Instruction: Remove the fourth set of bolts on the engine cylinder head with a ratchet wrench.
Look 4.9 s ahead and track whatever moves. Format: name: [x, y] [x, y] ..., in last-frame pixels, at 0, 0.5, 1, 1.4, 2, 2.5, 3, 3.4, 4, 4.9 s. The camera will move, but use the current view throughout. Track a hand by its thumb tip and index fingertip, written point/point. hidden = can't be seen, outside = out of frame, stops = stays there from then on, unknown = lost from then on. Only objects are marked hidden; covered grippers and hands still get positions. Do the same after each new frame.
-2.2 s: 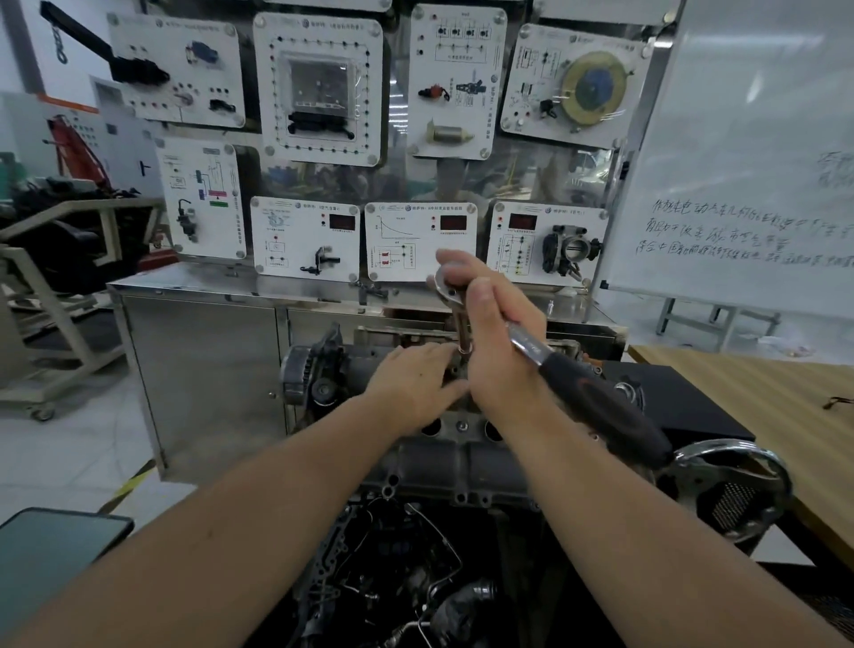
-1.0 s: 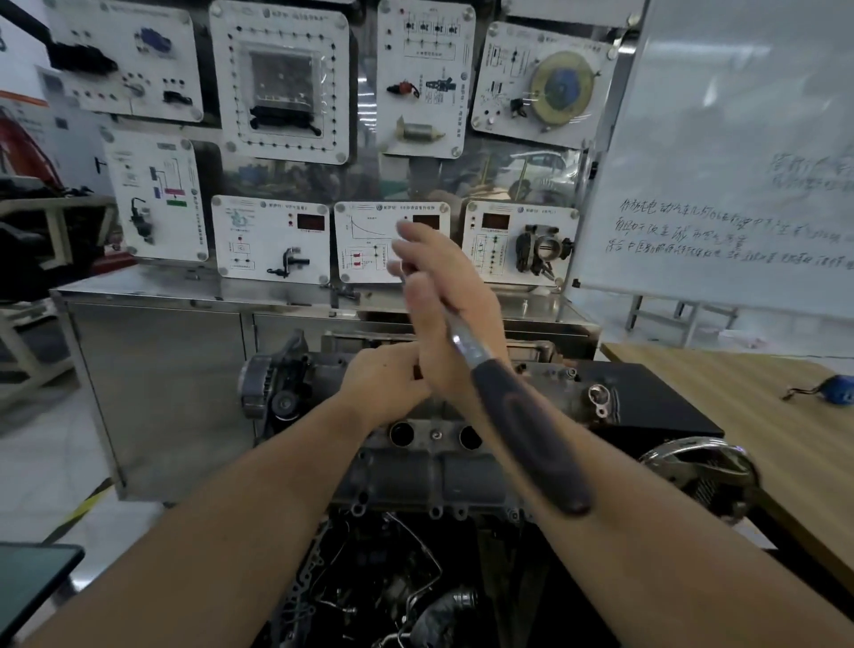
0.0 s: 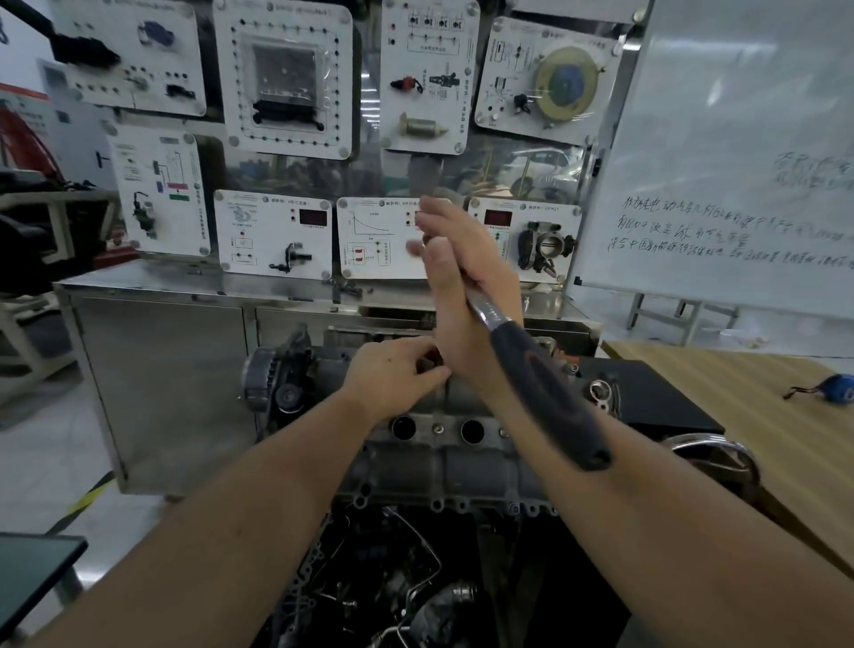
ratchet wrench with black handle: [504, 333] [453, 196] [512, 330] [495, 192] [495, 346] [476, 197] [470, 344] [516, 205] [456, 349] [409, 348]
left hand: [435, 366]/[434, 376] [452, 370]/[446, 363] [440, 368]/[451, 382] [447, 368]/[444, 358] [437, 365]/[431, 379] [449, 371]/[443, 362] [444, 367]/[436, 372] [449, 368]/[443, 357] [452, 375]/[436, 377] [450, 372]/[440, 356]
right hand: [425, 237]/[420, 216] [448, 253]/[449, 238] [431, 228]/[414, 214] [449, 236]/[460, 231] [440, 222]/[438, 202] [440, 255]/[442, 252] [404, 237]/[417, 212] [445, 241]/[445, 243] [427, 243]/[426, 234] [440, 267]/[406, 269]

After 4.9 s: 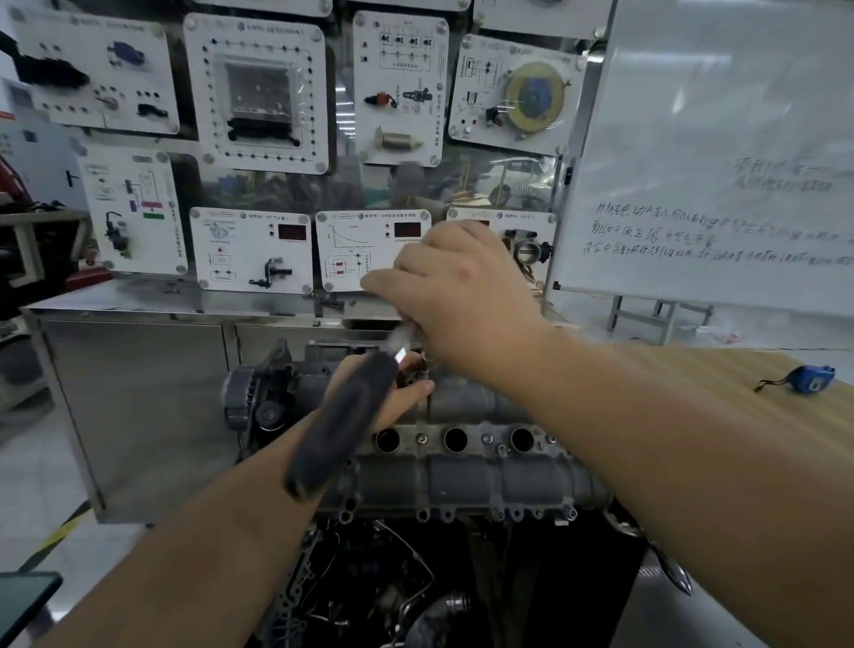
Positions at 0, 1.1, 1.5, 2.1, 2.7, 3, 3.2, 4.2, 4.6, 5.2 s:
ratchet wrench with black handle: [387, 361] [336, 318] [523, 356] [364, 248] [508, 230] [390, 226] [374, 339] [382, 234] [464, 366] [429, 207]
long metal socket extension: hidden hidden [434, 321] [443, 341] [424, 329] [448, 343] [447, 344] [442, 349] [440, 344] [438, 337]
left hand: [431, 382]/[422, 366] [433, 387]/[423, 383] [433, 379]/[421, 362] [429, 380]/[422, 358] [433, 381]/[420, 377] [434, 381]/[425, 362] [429, 384]/[418, 363] [434, 380]/[426, 366] [428, 381]/[421, 388] [438, 389]/[426, 365]
right hand: [413, 281]/[381, 283] [404, 283]/[384, 311] [444, 250]/[431, 221] [417, 259]/[402, 265] [420, 238]/[413, 250] [417, 267]/[400, 257] [415, 267]/[382, 260] [406, 282]/[383, 272] [413, 250]/[410, 224] [407, 260]/[409, 260]

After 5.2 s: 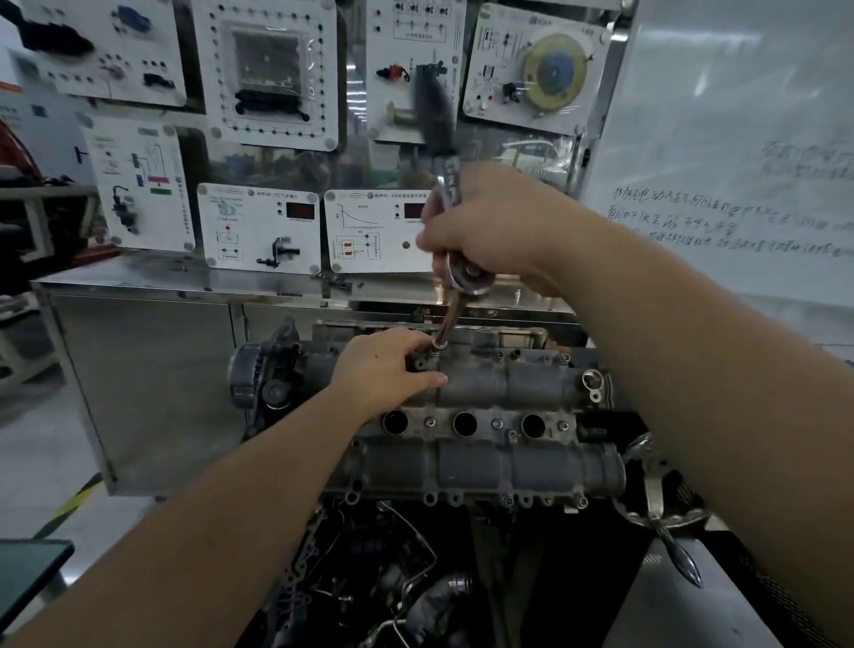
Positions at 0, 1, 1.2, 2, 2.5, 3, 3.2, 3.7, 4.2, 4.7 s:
ratchet wrench with black handle: [447, 178] [489, 180] [391, 199] [548, 198] [359, 250] [567, 235] [518, 188] [526, 187] [529, 190] [521, 188]
long metal socket extension: [451, 318] [453, 312] [461, 318] [456, 304] [447, 305] [438, 306] [449, 311] [459, 309] stops
left hand: [448, 372]/[436, 348] [446, 364]/[438, 346] [447, 362]/[437, 342] [445, 362]/[436, 354] [435, 352]/[432, 340] [438, 354]/[432, 348] [437, 354]/[435, 346] [438, 355]/[436, 348] [443, 352]/[435, 357] [464, 331]/[449, 356]
right hand: [421, 235]/[424, 234] [438, 231]/[443, 225] [437, 230]/[420, 234] [467, 209]/[464, 222] [418, 220]/[421, 239] [468, 203]/[433, 222] [447, 195]/[437, 208] [462, 187]/[471, 204] [469, 192]/[473, 208] [462, 199]/[465, 217]

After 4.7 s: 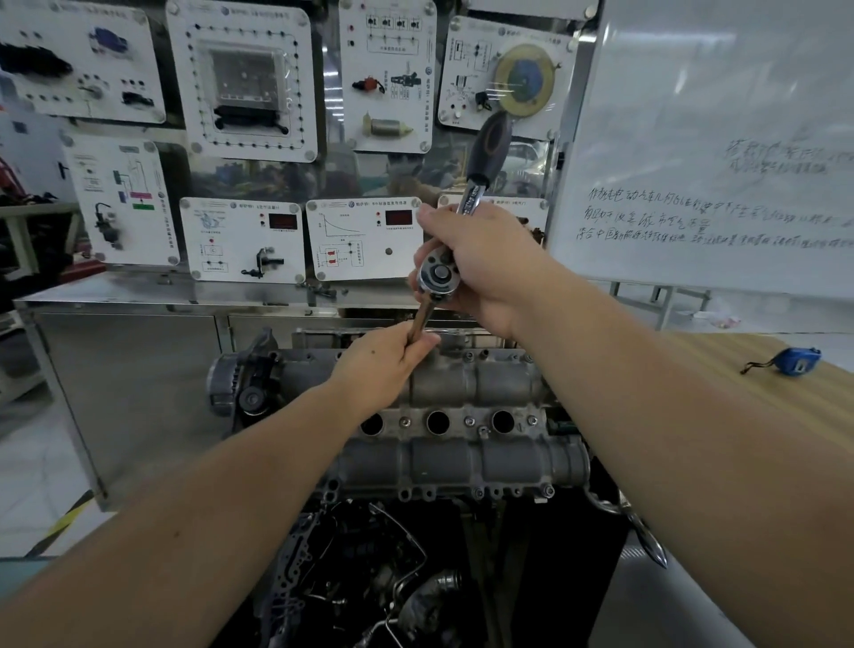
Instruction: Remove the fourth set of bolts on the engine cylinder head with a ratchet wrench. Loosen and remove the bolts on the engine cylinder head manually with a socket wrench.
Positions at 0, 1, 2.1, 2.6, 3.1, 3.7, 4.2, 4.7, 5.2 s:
ratchet wrench with black handle: [470, 200] [524, 251] [511, 376] [641, 454] [840, 565] [602, 468] [616, 473] outside outside
long metal socket extension: [422, 318] [415, 302] [422, 319] [408, 308] [418, 305] [417, 323] [385, 300] [697, 386] outside
left hand: [432, 334]/[420, 358] [429, 322]/[420, 349] [437, 330]/[412, 357] [428, 328]/[423, 356] [435, 324]/[419, 354] [434, 334]/[431, 357] [424, 315]/[422, 341] [722, 406]/[670, 429] outside
right hand: [415, 212]/[421, 228] [462, 259]/[492, 307] [447, 288]/[427, 303] [582, 396]/[577, 380] [789, 513]/[794, 494] [546, 413]/[530, 368] [571, 421]/[556, 386] [808, 490]/[782, 445] outside

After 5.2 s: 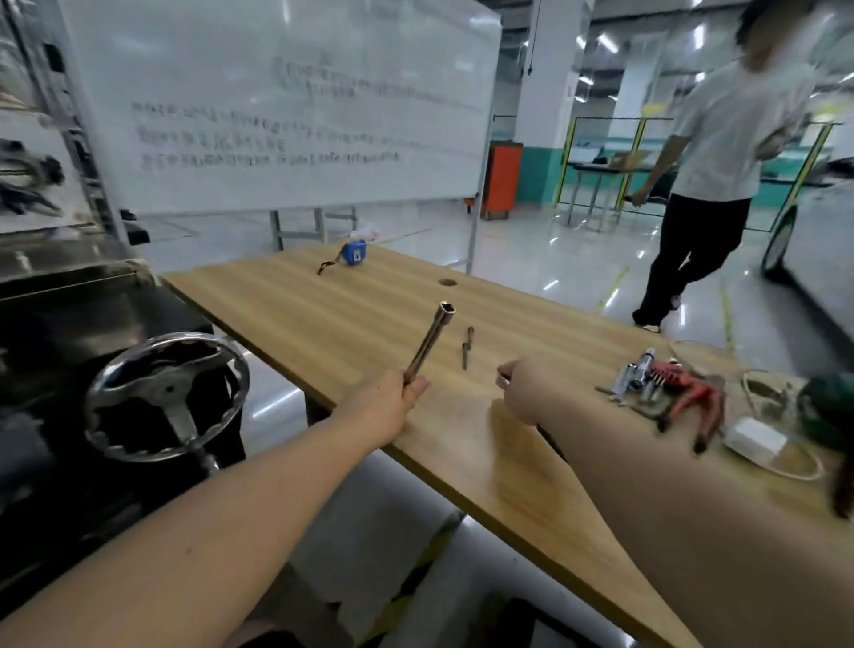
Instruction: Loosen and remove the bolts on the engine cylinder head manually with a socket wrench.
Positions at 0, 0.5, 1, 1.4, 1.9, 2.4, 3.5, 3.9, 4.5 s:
long metal socket extension: [427, 345] [413, 350] outside outside outside outside outside outside outside
left hand: [426, 375]/[416, 399] [413, 374]/[402, 398] [20, 370]/[27, 389] outside outside outside outside outside outside
right hand: [510, 388]/[506, 383] [487, 364]/[483, 367] outside unknown

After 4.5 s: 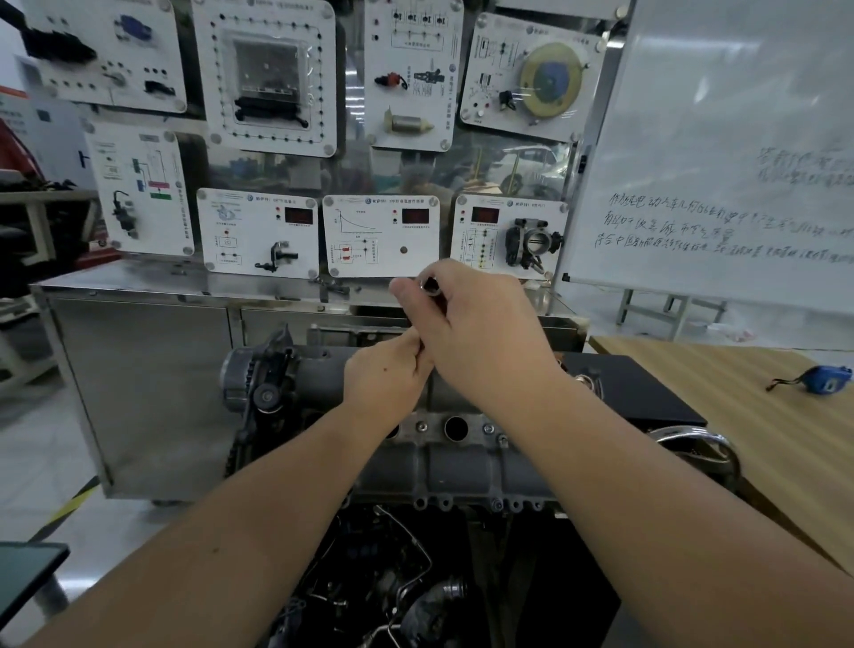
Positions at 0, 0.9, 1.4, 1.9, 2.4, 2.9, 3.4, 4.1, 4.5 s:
long metal socket extension: [430, 294] hidden hidden hidden hidden [444, 300] [434, 316] [420, 336] [486, 300]
left hand: [413, 355]/[409, 373] [425, 362]/[417, 356] [419, 353]/[411, 377] [430, 348]/[423, 360] [424, 357]/[422, 355] [424, 348]/[418, 356] [413, 351]/[409, 363] [413, 375]/[412, 350] [430, 360]/[434, 354]
right hand: [392, 279]/[422, 304] [416, 330]/[407, 338] [450, 306]/[438, 325] [471, 304]/[468, 329] [444, 270]/[438, 311] [404, 282]/[445, 301] [399, 307]/[394, 293] [394, 328]/[407, 327] [460, 283]/[469, 318]

